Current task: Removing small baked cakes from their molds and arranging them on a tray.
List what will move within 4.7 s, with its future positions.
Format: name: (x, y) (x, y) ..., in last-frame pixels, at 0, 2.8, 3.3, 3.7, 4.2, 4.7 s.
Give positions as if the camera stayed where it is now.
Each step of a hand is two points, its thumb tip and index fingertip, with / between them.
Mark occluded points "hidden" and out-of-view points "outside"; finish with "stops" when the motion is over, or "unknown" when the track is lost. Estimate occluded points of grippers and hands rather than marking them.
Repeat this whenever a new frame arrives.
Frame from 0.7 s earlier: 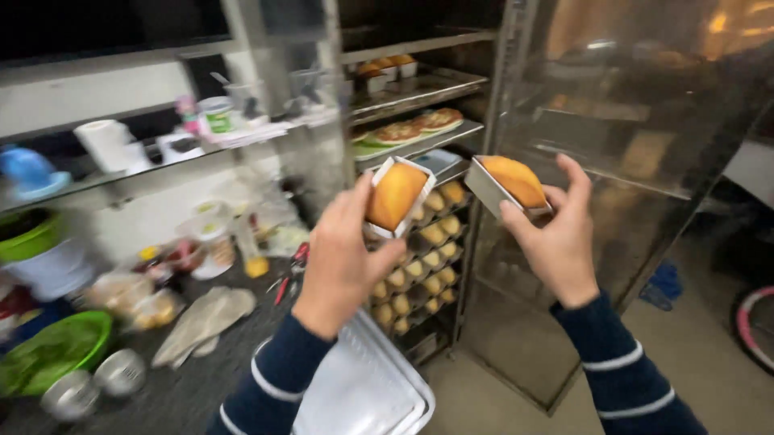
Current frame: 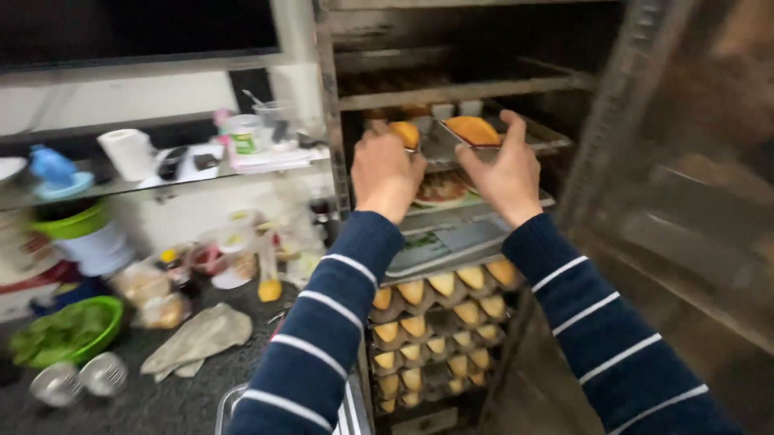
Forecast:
steel serving tray: (290, 408) hidden hidden hidden outside hidden
gray wiping cloth: (197, 340) (204, 332) outside outside hidden hidden
left hand: (419, 159)/(379, 128) (207, 359)/(209, 333) outside outside unknown

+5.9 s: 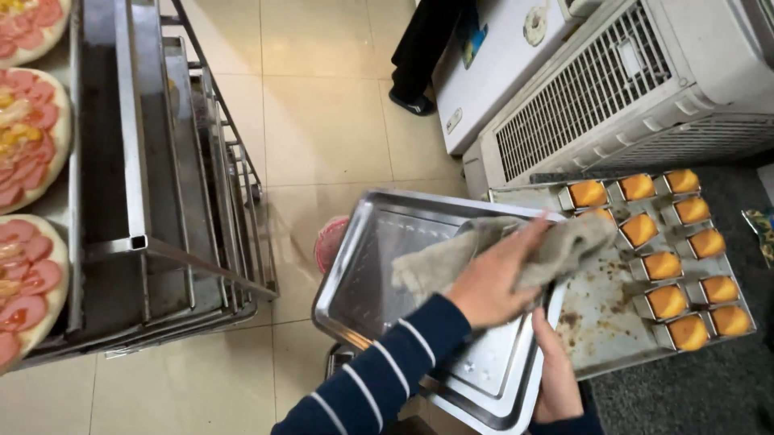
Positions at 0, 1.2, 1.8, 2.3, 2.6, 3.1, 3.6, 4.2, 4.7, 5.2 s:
steel serving tray: (435, 302) (507, 263) (532, 249) outside outside outside outside outside outside outside
gray wiping cloth: (508, 254) (381, 223) (371, 342) (454, 397) outside outside stops
small metal loaf mold: (686, 334) (686, 334) (686, 334) (686, 334) (686, 334) (686, 334) (686, 334) (686, 334) (674, 319) (673, 324)
left hand: (549, 294)/(549, 206) (384, 243)/(386, 216) (405, 345)/(405, 333) outside outside outside (624, 383)/(615, 363) (668, 392)/(651, 364) (677, 340)/(702, 305) (671, 337)/(709, 309)
right hand: (533, 310)/(503, 296) (552, 300)/(553, 288) (586, 308)/(581, 299) outside unknown

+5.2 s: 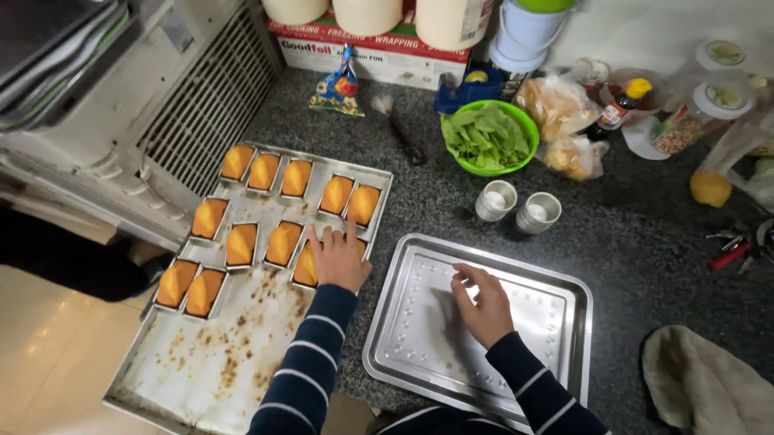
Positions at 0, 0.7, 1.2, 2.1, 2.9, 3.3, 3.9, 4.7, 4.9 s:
small golden cake: (356, 249) (440, 301) (451, 306) (416, 255) stops
small golden cake: (306, 266) (306, 266) (306, 266) (306, 266) (306, 266) (306, 266) (322, 249) (397, 286) (437, 307)
small metal loaf mold: (357, 250) (458, 306) (467, 303) (481, 296) (450, 298) (296, 316) (295, 323) (292, 333) (292, 333)
small metal loaf mold: (305, 268) (305, 268) (305, 268) (305, 268) (305, 268) (305, 268) (324, 251) (414, 289) (457, 316)
left hand: (365, 261)/(349, 220) (457, 300)/(441, 265) (444, 282)/(447, 274) (427, 268)/(407, 222) (451, 298)/(417, 255) (315, 331)/(276, 292) (339, 263)/(310, 230) (421, 300)/(400, 256) (461, 320)/(439, 282)
right hand: (454, 281)/(455, 267) (452, 276)/(452, 264) (452, 271)/(460, 273) (479, 270)/(492, 278) (448, 262)/(460, 271) (400, 310)/(389, 304) (416, 299)/(403, 298) (433, 280)/(428, 274) (456, 293)/(456, 290)

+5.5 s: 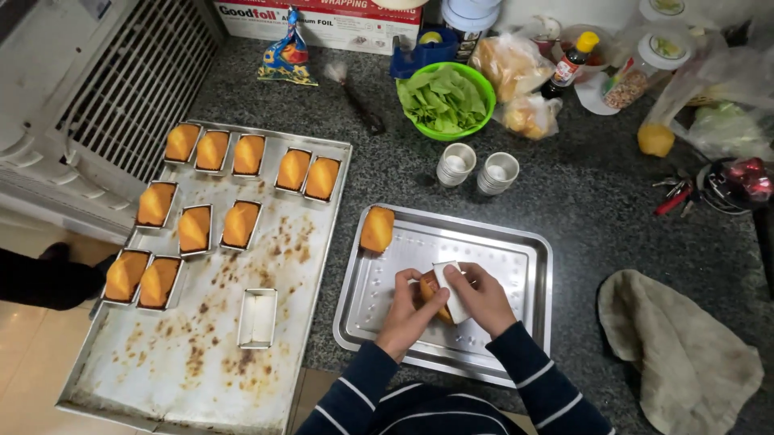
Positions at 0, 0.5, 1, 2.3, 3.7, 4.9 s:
small golden cake: (434, 294) (423, 272) (414, 281) (410, 233) stops
small golden cake: (158, 282) (158, 282) (158, 282) (158, 282) (164, 275) (386, 283)
small metal loaf mold: (452, 291) (474, 264) (451, 268) (455, 234) (260, 316) (260, 316)
small metal loaf mold: (160, 284) (160, 284) (160, 284) (160, 284) (166, 277) (403, 291)
left hand: (450, 292)/(426, 279) (434, 282)/(413, 245) (409, 311)/(411, 297) (393, 282)/(390, 260) (187, 291)/(128, 277) (404, 297)/(384, 261)
right hand: (447, 267)/(456, 269) (491, 235)/(471, 240) (472, 247)/(442, 249) (476, 214)/(449, 213) (341, 273)/(335, 271) (406, 265)/(392, 270)

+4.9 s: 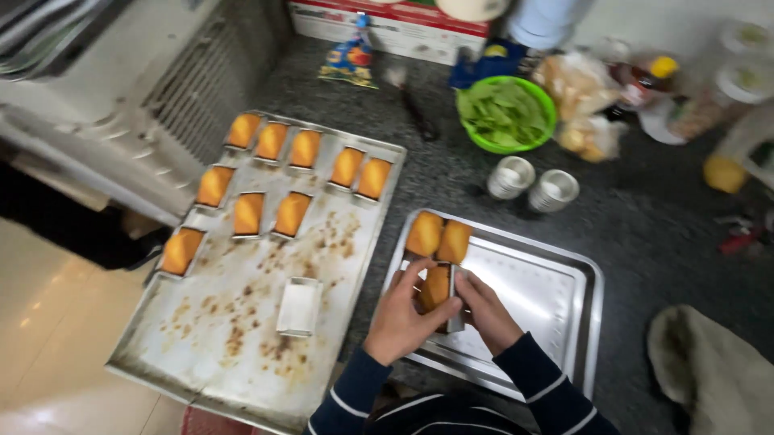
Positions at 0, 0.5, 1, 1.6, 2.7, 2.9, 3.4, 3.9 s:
small golden cake: (434, 288) (517, 313) (501, 293) (496, 261) (490, 250) stops
small metal loaf mold: (451, 298) (541, 312) (547, 293) (535, 255) (527, 242) (524, 244) (519, 254) (300, 286)
left hand: (456, 304)/(437, 265) (526, 316)/(494, 290) (510, 308)/(480, 269) (488, 297)/(486, 282) (481, 288)/(471, 266) (479, 288)/(468, 266) (492, 289)/(462, 257) (315, 306)/(272, 262)
right hand: (456, 273)/(439, 276) (535, 281)/(533, 287) (575, 274)/(531, 273) (560, 234)/(524, 234) (552, 223)/(527, 222) (549, 223)/(524, 221) (533, 227)/(520, 224) (428, 262)/(418, 247)

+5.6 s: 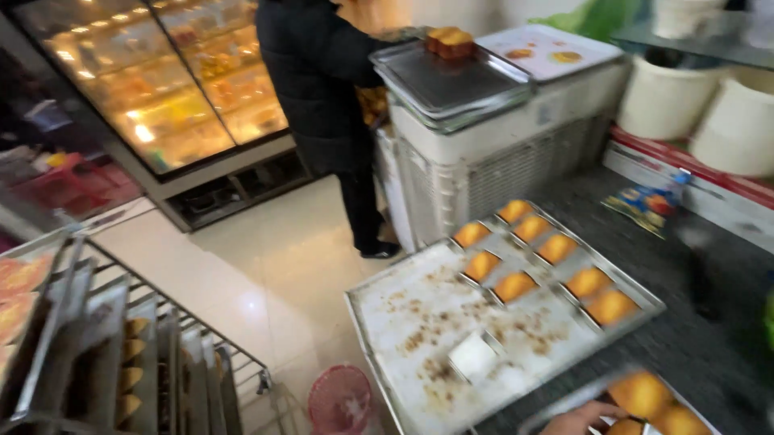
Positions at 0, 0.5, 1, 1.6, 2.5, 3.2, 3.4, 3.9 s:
small golden cake: (624, 428) outside outside outside outside outside stops
left hand: (621, 429)/(606, 390) outside outside outside outside outside outside outside

